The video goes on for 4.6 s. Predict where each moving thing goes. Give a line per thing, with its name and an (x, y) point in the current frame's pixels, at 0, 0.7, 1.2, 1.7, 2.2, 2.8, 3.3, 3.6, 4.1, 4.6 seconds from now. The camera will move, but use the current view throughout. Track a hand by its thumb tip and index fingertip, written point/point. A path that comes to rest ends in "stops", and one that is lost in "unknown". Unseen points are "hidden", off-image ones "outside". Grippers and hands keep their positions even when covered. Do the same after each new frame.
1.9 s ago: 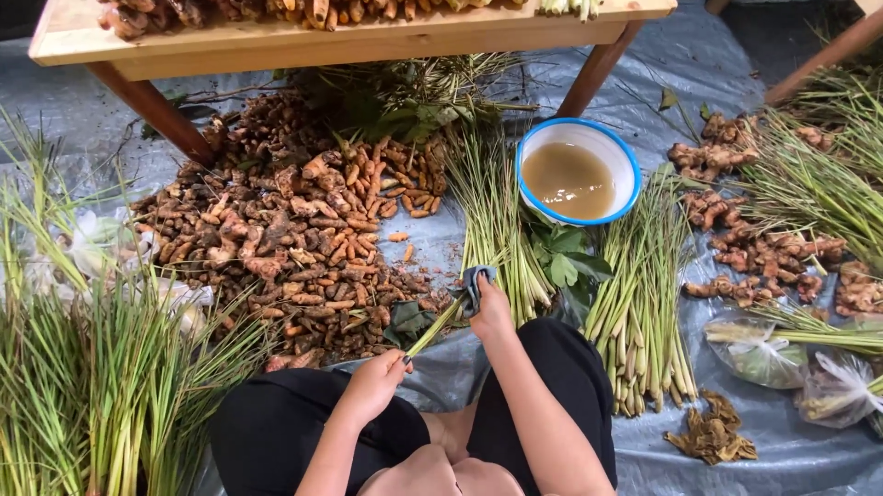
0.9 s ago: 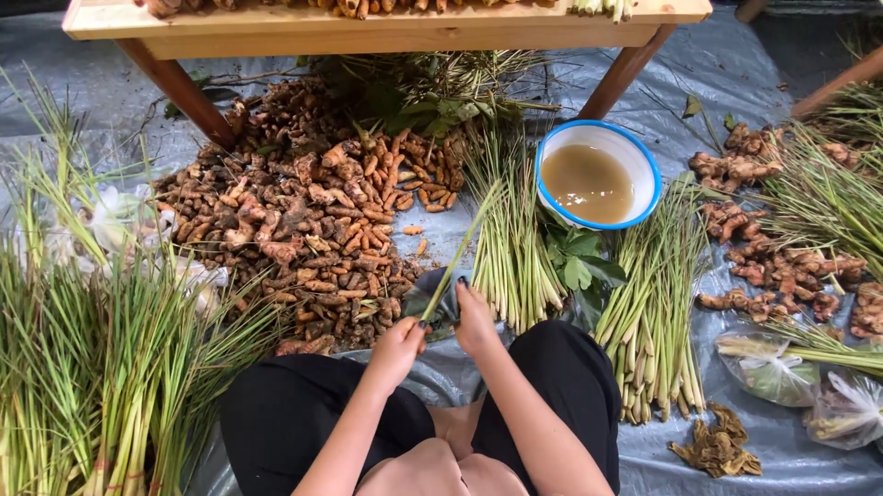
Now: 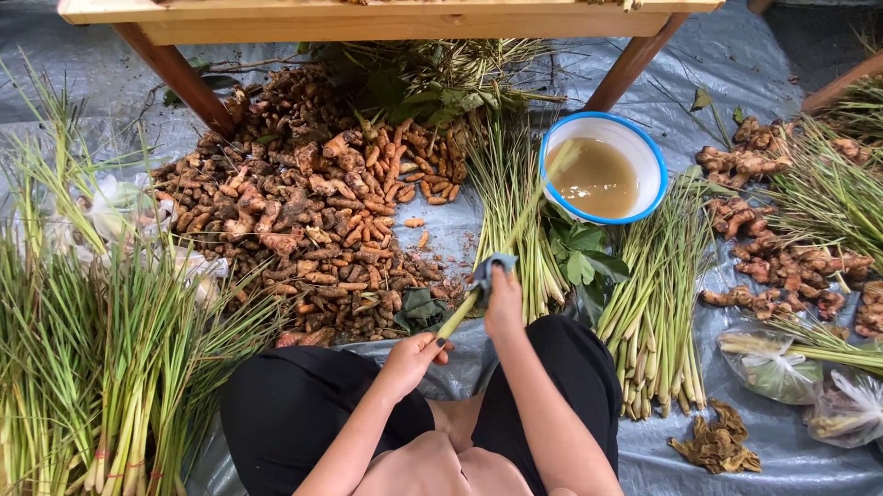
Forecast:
blue-grey cloth: (491, 271) (425, 297) (409, 308) (412, 312) (431, 288) (456, 285) (493, 272) (527, 268) (466, 277) (498, 270)
thick lemongrass stalk: (509, 245) (386, 188) (287, 215) (309, 193) (452, 270) (452, 293) (449, 303) (426, 327) (451, 279) (491, 275)
left hand: (442, 341)/(450, 358) (414, 286)/(418, 280) (364, 272)/(380, 275) (388, 287)/(399, 279) (416, 305)/(425, 306) (396, 355)/(408, 364) (353, 378)/(364, 389) (334, 385)/(344, 398) (404, 346)/(413, 361) (429, 367)/(439, 368)
right hand: (495, 264)/(491, 260) (427, 305)/(419, 301) (416, 326)/(406, 310) (417, 313)/(408, 315) (451, 286)/(442, 284) (472, 275)/(462, 274) (502, 261)/(493, 259) (545, 259)/(532, 252) (487, 268)/(472, 272) (507, 266)/(500, 260)

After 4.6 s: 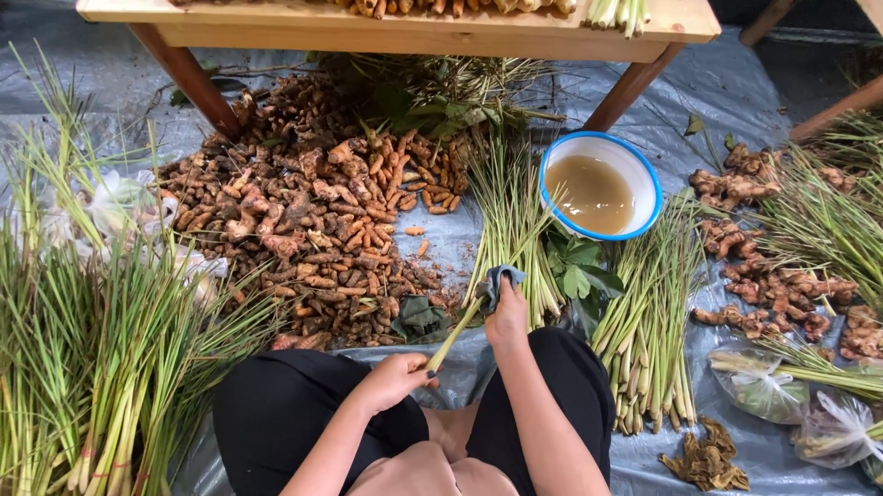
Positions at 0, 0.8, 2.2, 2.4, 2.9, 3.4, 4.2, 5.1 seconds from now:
blue-grey cloth: (498, 282) (427, 310) (428, 330) (429, 340) (470, 344) (455, 304) (447, 280) (500, 207)
thick lemongrass stalk: (491, 287) (424, 203) (333, 209) (342, 211) (458, 226) (496, 236) (474, 216) (454, 260)
left hand: (427, 377)/(437, 378) (404, 317)/(400, 295) (408, 300)/(414, 285) (416, 308)/(424, 301) (440, 346)/(449, 338) (444, 332)/(447, 333) (418, 340)/(433, 344) (377, 354)/(381, 371)
right hand: (507, 278)/(500, 272) (438, 305)/(431, 303) (433, 309)/(421, 320) (436, 317)/(427, 322) (495, 331)/(476, 330) (464, 295)/(462, 297) (452, 273)/(461, 269) (509, 193)/(500, 193)

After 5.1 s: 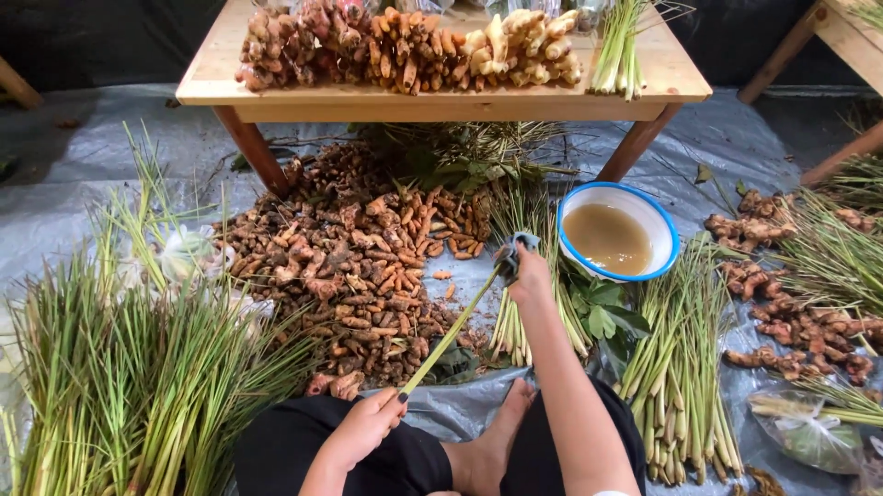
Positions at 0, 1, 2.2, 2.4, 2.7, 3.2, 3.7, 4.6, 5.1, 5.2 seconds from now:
blue-grey cloth: (515, 255) (531, 309) (426, 356) (427, 355) (429, 354) (447, 342) (480, 330) (549, 319) (470, 328) (479, 331)
thick lemongrass stalk: (472, 306) (519, 318) (334, 242) (320, 247) (342, 228) (445, 248) (475, 333) (452, 371) (472, 318) (477, 331)
left hand: (399, 400)/(402, 417) (444, 412)/(454, 418) (394, 313)/(404, 310) (383, 308)/(394, 306) (409, 326)/(417, 312) (431, 356)/(431, 358) (418, 401)/(430, 401) (358, 434)/(366, 441) (427, 401)/(437, 401) (435, 409)/(447, 406)
right hand: (522, 242)/(514, 241) (539, 301)/(531, 295) (426, 362)/(414, 358) (421, 368)/(414, 363) (429, 355)/(424, 356) (460, 335)/(449, 335) (488, 323)/(479, 318) (567, 315)/(557, 309) (485, 325)/(471, 323) (487, 324)/(477, 321)

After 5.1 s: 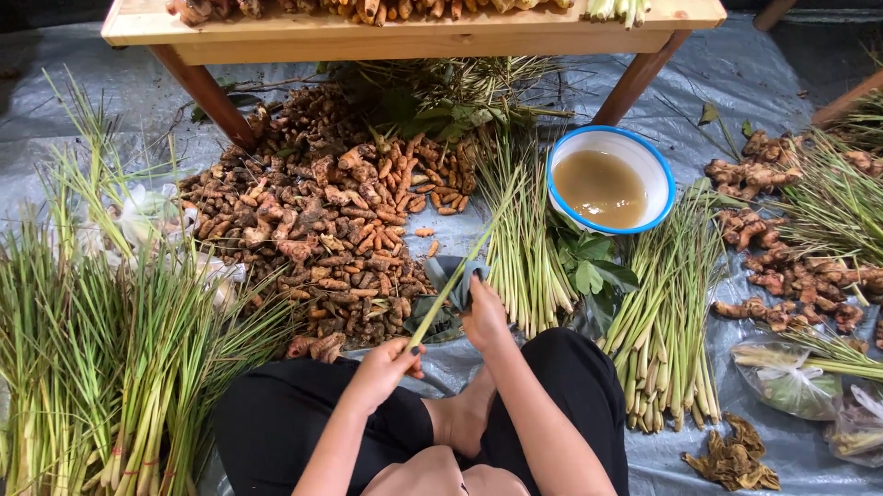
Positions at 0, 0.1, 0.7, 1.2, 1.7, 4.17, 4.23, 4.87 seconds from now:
blue-grey cloth: (459, 281) (469, 283) (429, 309) (410, 318) (404, 335) (583, 183) (578, 210) (565, 292)
thick lemongrass stalk: (461, 270) (466, 283) (455, 216) (355, 209) (289, 207) hidden hidden hidden
left hand: (415, 354)/(425, 354) (423, 362)/(436, 359) (429, 333)/(432, 358) (395, 306)/(408, 299) (365, 296)/(378, 299) (349, 303)/(344, 299) stops
right hand: (475, 278)/(461, 276) (477, 277)/(466, 273) (438, 302)/(429, 305) (400, 337)/(398, 342) (413, 340)/(402, 320) (590, 172)/(583, 177) (584, 198)/(576, 201) (567, 289)/(572, 293)

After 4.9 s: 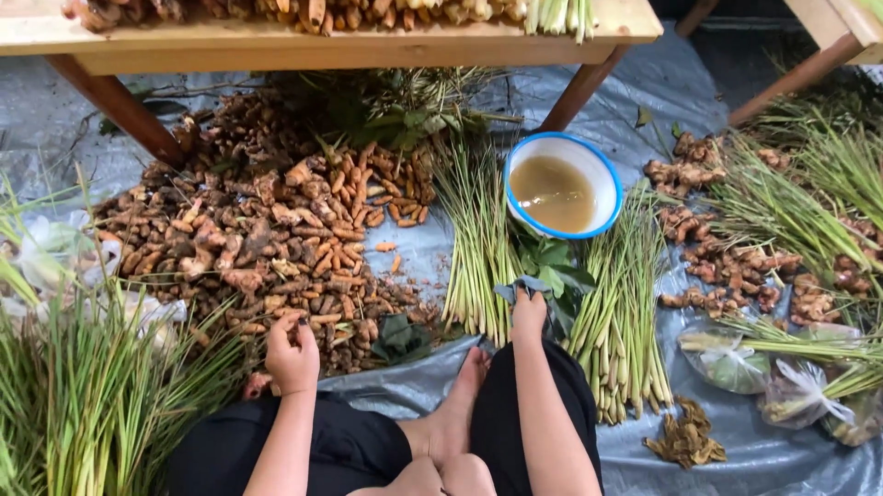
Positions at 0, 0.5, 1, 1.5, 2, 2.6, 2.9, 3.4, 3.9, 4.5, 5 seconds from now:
blue-grey cloth: (521, 289) (506, 283) (495, 280) (499, 284) (446, 316) (416, 324) (431, 304) (443, 300) (482, 296) (506, 294) (404, 308)
thin lemongrass stalk: hidden hidden hidden hidden (445, 270) (369, 241) (436, 273) (467, 269) (446, 323) (325, 342) (423, 282)
left hand: (299, 325)/(296, 318) (301, 327)/(295, 319) (301, 331)/(296, 322) (304, 333)/(298, 323) (390, 326)/(389, 322) (369, 313)/(380, 315) (403, 329)/(415, 333) (404, 352)/(414, 355) (351, 387)/(362, 397) (275, 392)/(292, 398) (394, 337)/(405, 344)
right hand: (523, 287)/(528, 290) (508, 297)/(516, 290) (495, 290)/(503, 287) (495, 289)/(504, 286) (438, 316)/(443, 311) (424, 319)/(430, 316) (456, 291)/(440, 291) (448, 298)/(440, 295) (494, 283)/(482, 282) (520, 292)/(513, 286) (427, 302)/(418, 300)

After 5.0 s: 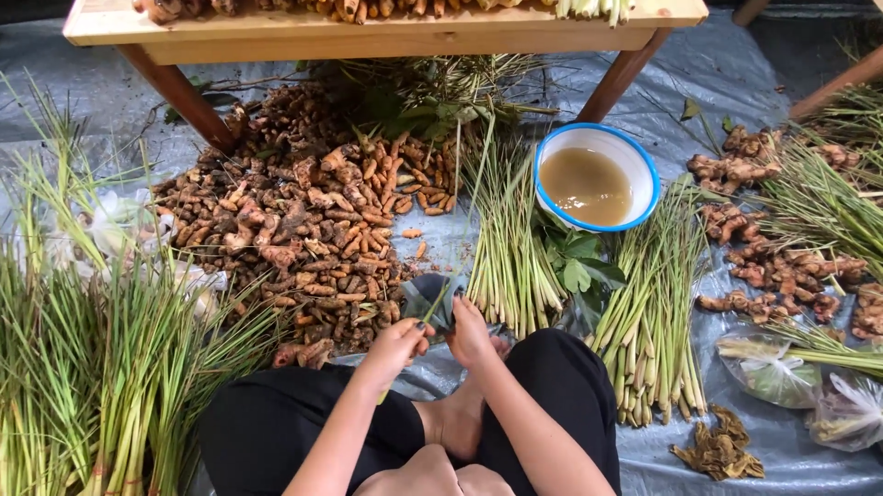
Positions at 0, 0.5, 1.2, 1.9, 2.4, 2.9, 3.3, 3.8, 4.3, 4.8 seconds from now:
blue-grey cloth: (435, 299) (509, 288) (440, 313) (406, 337) (409, 326) (441, 300) (442, 311) (492, 291) (527, 287) (503, 287)
thin lemongrass stalk: (453, 273) (506, 291) (482, 213) (269, 206) (248, 230) (431, 235) (468, 265) (476, 302) (434, 326) (411, 269)
left hand: (421, 325)/(432, 333) (435, 369)/(441, 386) (425, 349)/(434, 345) (379, 306)/(395, 307) (373, 303)/(389, 309) (417, 331)/(419, 344) (419, 352)/(426, 356) (380, 382)/(382, 399) (310, 400)/(319, 409) (371, 354)/(383, 347)
right hand: (457, 295)/(449, 292) (518, 279)/(512, 278) (445, 307)/(440, 300) (411, 344)/(403, 335) (416, 329)/(409, 329) (457, 292)/(444, 289) (451, 298)/(446, 301) (501, 281)/(496, 278) (540, 277)/(534, 273) (519, 283)/(509, 280)

